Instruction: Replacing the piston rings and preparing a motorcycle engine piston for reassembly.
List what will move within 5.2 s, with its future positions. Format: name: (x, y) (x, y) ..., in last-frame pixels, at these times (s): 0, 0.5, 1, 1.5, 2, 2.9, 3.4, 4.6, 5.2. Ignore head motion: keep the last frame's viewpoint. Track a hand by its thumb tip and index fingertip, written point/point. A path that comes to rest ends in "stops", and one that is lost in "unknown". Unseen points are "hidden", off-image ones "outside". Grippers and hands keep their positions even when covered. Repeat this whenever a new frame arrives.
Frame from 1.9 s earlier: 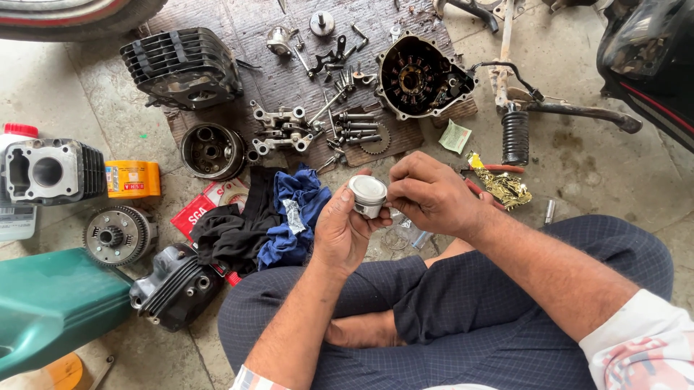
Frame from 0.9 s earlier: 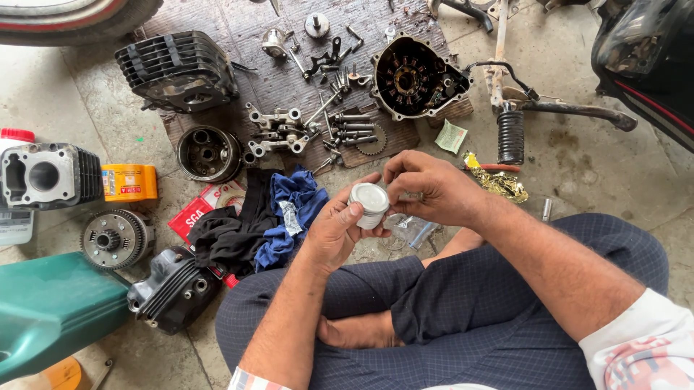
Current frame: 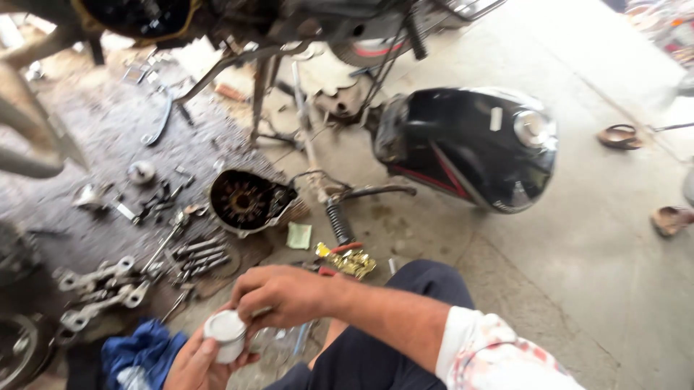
silver piston with wrist pin: (226, 334) (220, 329) (232, 314) (231, 318) (206, 322) (227, 308) (223, 302) (193, 311) (167, 309)
left hand: (211, 337)/(231, 311) (201, 330)/(229, 304) (212, 316)/(235, 291) (204, 319)/(226, 293) (208, 328)/(195, 302) (236, 313)/(219, 284) (233, 309)/(214, 280) (195, 318)/(180, 293) (172, 317)/(156, 291)
right hand: (254, 330)/(245, 322) (246, 329)/(241, 319) (249, 315)/(247, 303) (244, 319)/(244, 304) (227, 325)/(229, 308) (245, 309)/(238, 283) (243, 304)/(237, 269) outside outside

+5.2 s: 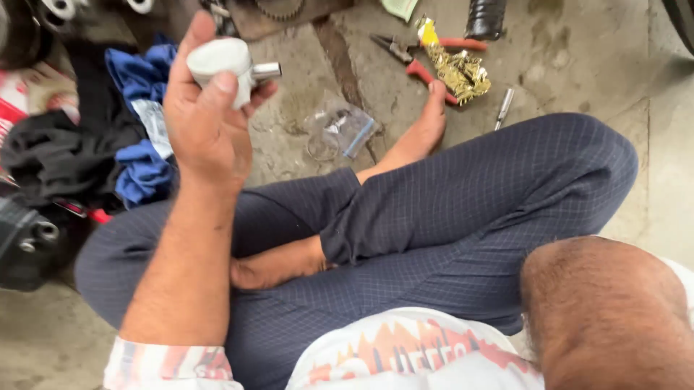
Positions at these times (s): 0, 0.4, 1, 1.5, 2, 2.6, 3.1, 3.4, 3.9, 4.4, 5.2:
silver piston with wrist pin: (221, 69) (211, 101) (215, 98) (210, 92) (213, 93) (225, 101) (227, 107) (230, 116) (231, 108) (253, 104) (237, 116)
thin metal piston ring: (322, 146) (322, 146) (322, 146) (319, 160) (316, 173) (317, 95) (273, 118) (283, 103) (278, 111) (278, 117) (270, 130)
left hand: (227, 86)/(209, 35) (208, 104)/(208, 72) (213, 110)/(202, 47) (192, 105)/(195, 47) (184, 98)/(203, 55) (195, 116)/(219, 51) (198, 131)/(227, 54) (196, 140)/(231, 56) (197, 140)/(222, 59) (281, 139)/(221, 56) (288, 137)/(203, 91)
right hand: (402, 322)/(390, 310) (430, 297)/(418, 288) unknown

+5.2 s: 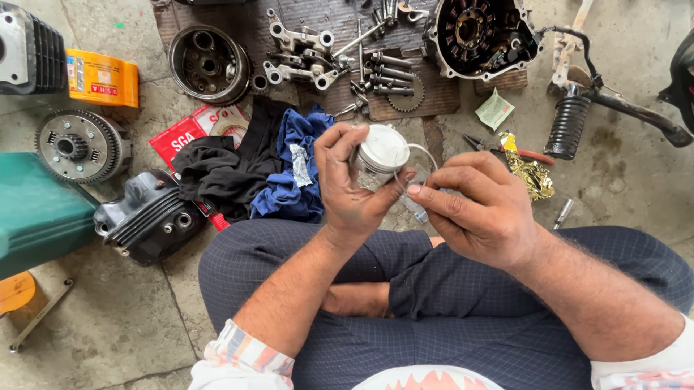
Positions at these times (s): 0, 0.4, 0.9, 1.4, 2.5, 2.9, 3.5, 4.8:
silver piston with wrist pin: (382, 153) (381, 154) (389, 153) (382, 158) (352, 160) (346, 159) (346, 151) (329, 152)
thin metal piston ring: (413, 169) (411, 167) (408, 159) hidden (367, 158) (361, 159) (359, 150) hidden
left hand: (414, 176)/(365, 131) (408, 181)/(362, 129) (407, 190)/(374, 125) (388, 183)/(373, 124) (348, 164)/(357, 134) (338, 162)/(353, 130) (337, 154)/(345, 127) (331, 153)/(326, 127)
right hand: (425, 200)/(412, 189) (426, 200)/(409, 186) (432, 198)/(413, 182) (431, 196)/(416, 177) (404, 189)/(403, 176) (399, 190)/(404, 178) (397, 180)/(397, 165) unknown

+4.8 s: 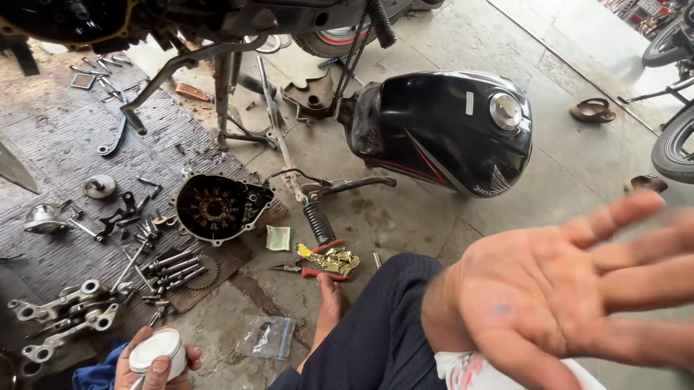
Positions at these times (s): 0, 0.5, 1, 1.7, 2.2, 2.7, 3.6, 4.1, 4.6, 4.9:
silver piston with wrist pin: (158, 355) (193, 339) (203, 336) (197, 338) (202, 341) (217, 343) (218, 334) (214, 324) stops
left hand: (158, 355)/(145, 335) (182, 355)/(184, 314) (191, 352)/(197, 305) (163, 355)/(201, 310) (165, 354)/(209, 311) (198, 359)/(221, 310) (206, 357)/(226, 314) (226, 343)/(179, 299) (225, 338)/(188, 305) (229, 337)/(205, 308)
right hand: outside (234, 323)/(226, 310) (228, 330)/(213, 327) (213, 332)/(208, 322) (224, 326)/(217, 312) (240, 353)/(187, 312) (245, 345)/(193, 312) (242, 336)/(192, 295) (241, 338)/(191, 313) (238, 337)/(201, 309)

